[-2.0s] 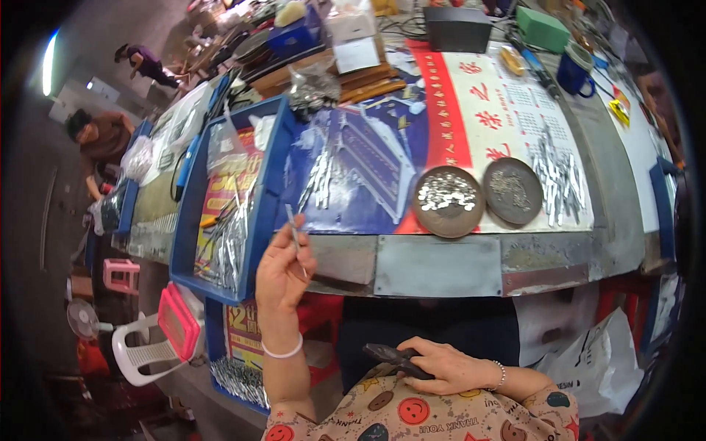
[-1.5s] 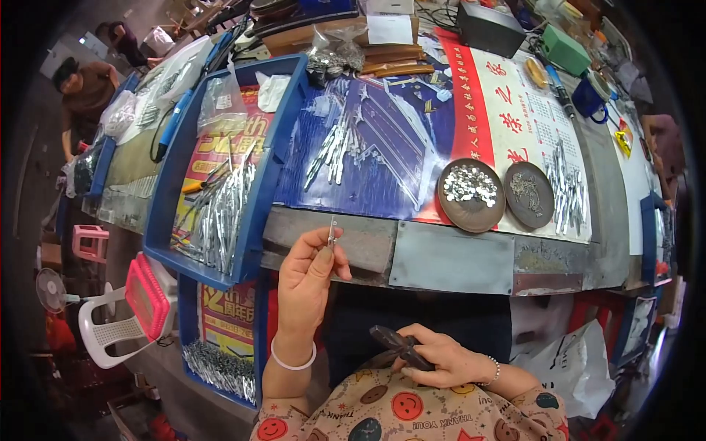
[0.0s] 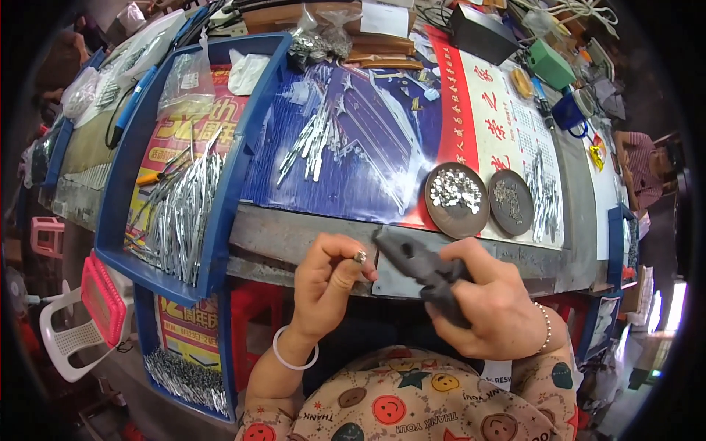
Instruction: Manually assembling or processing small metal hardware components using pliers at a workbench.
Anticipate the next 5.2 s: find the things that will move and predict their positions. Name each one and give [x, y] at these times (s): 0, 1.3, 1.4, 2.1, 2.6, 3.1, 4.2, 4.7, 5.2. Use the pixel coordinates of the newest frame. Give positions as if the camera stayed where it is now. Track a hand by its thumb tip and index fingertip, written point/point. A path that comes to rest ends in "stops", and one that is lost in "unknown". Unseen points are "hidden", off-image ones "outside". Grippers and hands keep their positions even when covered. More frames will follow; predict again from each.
black-handled pliers: [428, 271] [414, 343] [420, 343] [423, 343] [450, 341] [430, 341] [421, 352] [415, 343] [417, 342]
slim silver metal piece: [361, 260] hidden hidden hidden [403, 323] [389, 321] stops
left hand: [355, 261]/[358, 255] [375, 308]/[388, 311] [389, 317]/[397, 322] [402, 323]/[414, 334] [397, 318]/[402, 327] [383, 313]/[388, 316] [386, 323]/[385, 327] stops
right hand: [437, 310]/[448, 299] [419, 373]/[421, 358] [422, 376]/[423, 360] [421, 383]/[423, 366] [448, 368]/[458, 359] [436, 369]/[433, 343] [439, 391]/[444, 370] [432, 373]/[436, 352] [438, 364]/[447, 355]

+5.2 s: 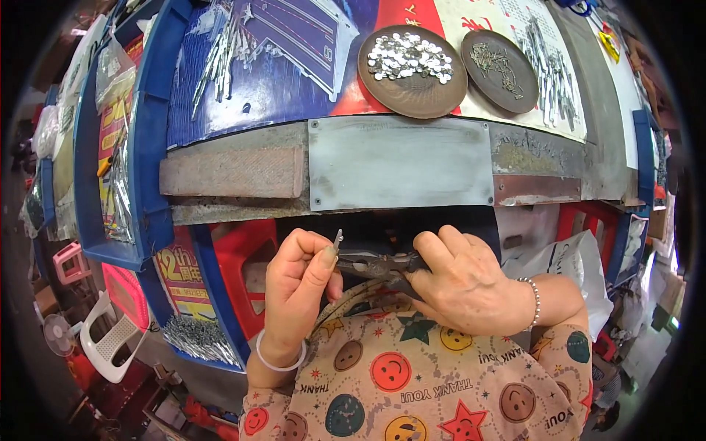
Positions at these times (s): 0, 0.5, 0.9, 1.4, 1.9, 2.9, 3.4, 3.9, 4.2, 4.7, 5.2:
black-handled pliers: [395, 267] [394, 276] [392, 269] [383, 283] [370, 264] hidden hidden hidden hidden [396, 259] [400, 250]
slim silver metal piece: [335, 249] [335, 244] [331, 251] [325, 251] [343, 269] [382, 274] [404, 276] [407, 248] [408, 247] [223, 290] [193, 293]
left hand: [328, 252]/[330, 256] [327, 247]/[329, 251] [325, 253]/[327, 259] [320, 254]/[323, 259] [340, 274]/[343, 260] [379, 318]/[370, 280] [400, 300]/[389, 272] [401, 279]/[391, 257] [402, 275]/[392, 257] [227, 304]/[224, 294] [194, 298]/[193, 297]
right hand: [426, 296]/[436, 285] [412, 325]/[422, 299] [411, 304]/[415, 278] [411, 334]/[409, 313] [388, 292]/[386, 272] [403, 346]/[405, 321] [406, 297]/[411, 286] [397, 263]/[410, 260] [401, 253]/[416, 256] [407, 271]/[402, 245] [414, 266]/[411, 251]

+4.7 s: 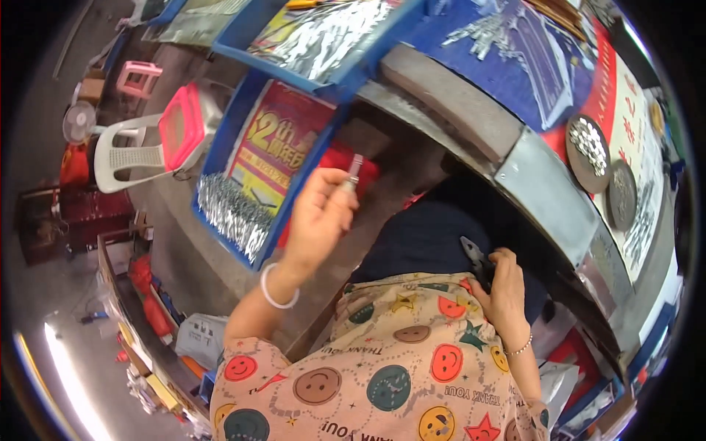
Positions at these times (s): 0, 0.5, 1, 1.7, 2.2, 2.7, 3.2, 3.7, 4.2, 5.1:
black-handled pliers: [481, 265] [487, 260] [486, 258] [482, 268] [502, 271] [497, 264] [492, 260] [487, 248] [487, 262] [552, 242]
slim silver metal piece: [352, 176] [268, 167] [293, 182] hidden hidden hidden hidden hidden hidden hidden
slim silver metal piece: hidden hidden hidden hidden hidden hidden [458, 26] [477, 49] [510, 96] [522, 128]
left hand: [345, 190]/[347, 181] [265, 172]/[263, 171] [290, 187]/[285, 184] [283, 185]/[283, 180] [469, 82]/[468, 80] [453, 21]/[457, 14] [459, 25]/[451, 21] [445, 9]/[436, 8] [510, 101]/[512, 89] [514, 131]/[516, 121]
right hand: [480, 280]/[496, 256] [486, 281]/[496, 266] [488, 274]/[496, 262] [471, 294]/[471, 284] [489, 292]/[482, 288] [486, 279]/[481, 280] [481, 274]/[479, 279] [473, 269]/[470, 270] [473, 287]/[472, 284] [528, 272]/[530, 254]

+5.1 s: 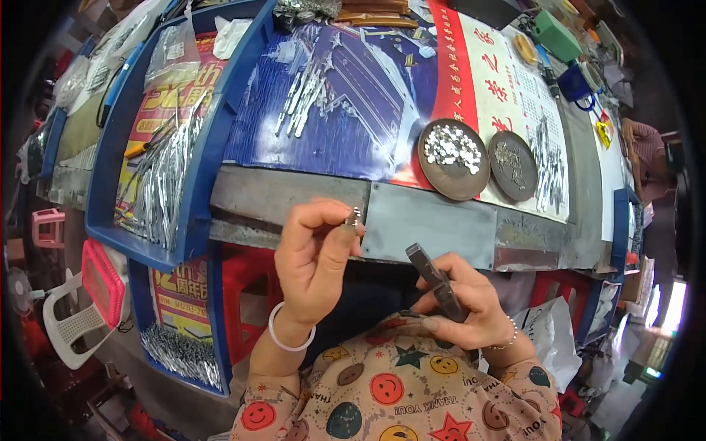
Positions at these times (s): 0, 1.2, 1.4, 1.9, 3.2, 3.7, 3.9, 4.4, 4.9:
black-handled pliers: [441, 289] [438, 270] [432, 298] [423, 306] [415, 301] [409, 315] [411, 311] [411, 302] [412, 318]
slim silver metal piece: [354, 222] [338, 224] [355, 263] [373, 291] [372, 277] [371, 279] [370, 280] [373, 283] [378, 282]
left hand: [346, 231]/[345, 218] [330, 230]/[339, 230] [343, 260]/[355, 265] [368, 283]/[373, 287] [368, 275]/[370, 278] [368, 279]/[369, 282] [366, 279]/[366, 283] [369, 280]/[370, 285] [371, 283]/[370, 287]
right hand: [427, 329]/[423, 312] [442, 310]/[454, 279] [436, 339]/[438, 303] [438, 346]/[434, 314] [429, 341]/[430, 312] [428, 359]/[429, 339] [425, 352]/[425, 327] [427, 335]/[428, 314] [428, 358]/[432, 346]

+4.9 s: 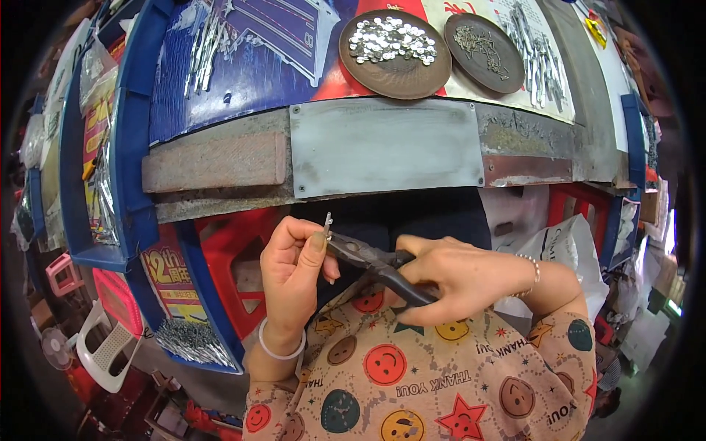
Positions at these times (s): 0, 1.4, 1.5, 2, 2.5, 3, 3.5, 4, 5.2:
black-handled pliers: [385, 268] hidden hidden [371, 240] [391, 265] [373, 264] [354, 261] [320, 273] [420, 237]
slim silver metal piece: [328, 232] [342, 236] [342, 234] [292, 247] [170, 294] hidden hidden hidden hidden
left hand: [318, 234]/[321, 238] [342, 261]/[338, 237] [342, 258]/[341, 237] [284, 267]/[300, 244] [174, 296]/[172, 291] [205, 292]/[201, 291] [252, 300]/[246, 282] [341, 259]/[355, 259] [174, 53]/[177, 44]
right hand: [411, 318]/[419, 299] [348, 251]/[357, 245] [347, 249]/[356, 245] [384, 263]/[375, 225] [396, 290]/[384, 270] [382, 287]/[367, 271] [364, 289]/[351, 269] [434, 266]/[451, 211] [418, 264]/[403, 210]

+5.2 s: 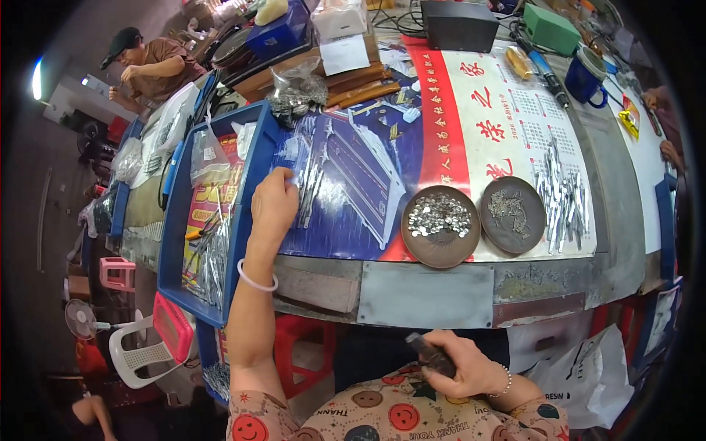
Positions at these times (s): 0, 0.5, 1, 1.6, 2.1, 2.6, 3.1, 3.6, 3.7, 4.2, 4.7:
black-handled pliers: [435, 358] [412, 361] [391, 356] [390, 358] [389, 357] [388, 356] [422, 352] [414, 329] [413, 326] [384, 332] [408, 321]
slim silver metal piece: hidden [304, 181] hidden hidden hidden [332, 336] [318, 295] [341, 301] [347, 300] [344, 300] [327, 297]
left hand: [290, 184]/[291, 174] [294, 188]/[296, 177] [286, 222]/[285, 203] [312, 300]/[314, 295] [328, 323]/[331, 321] [334, 343]/[340, 340] [312, 306]/[314, 300] [342, 303]/[339, 292] [347, 302]/[343, 292] [346, 303]/[342, 292] [324, 305]/[327, 299]
right hand: [430, 374]/[427, 340] [422, 381]/[429, 350] [397, 378]/[395, 363] [382, 382]/[383, 371] [384, 384]/[386, 373] [392, 385]/[384, 364] [410, 391]/[397, 370] [399, 359]/[408, 337] [395, 351]/[405, 330] [393, 350]/[394, 332] [406, 355]/[417, 333]

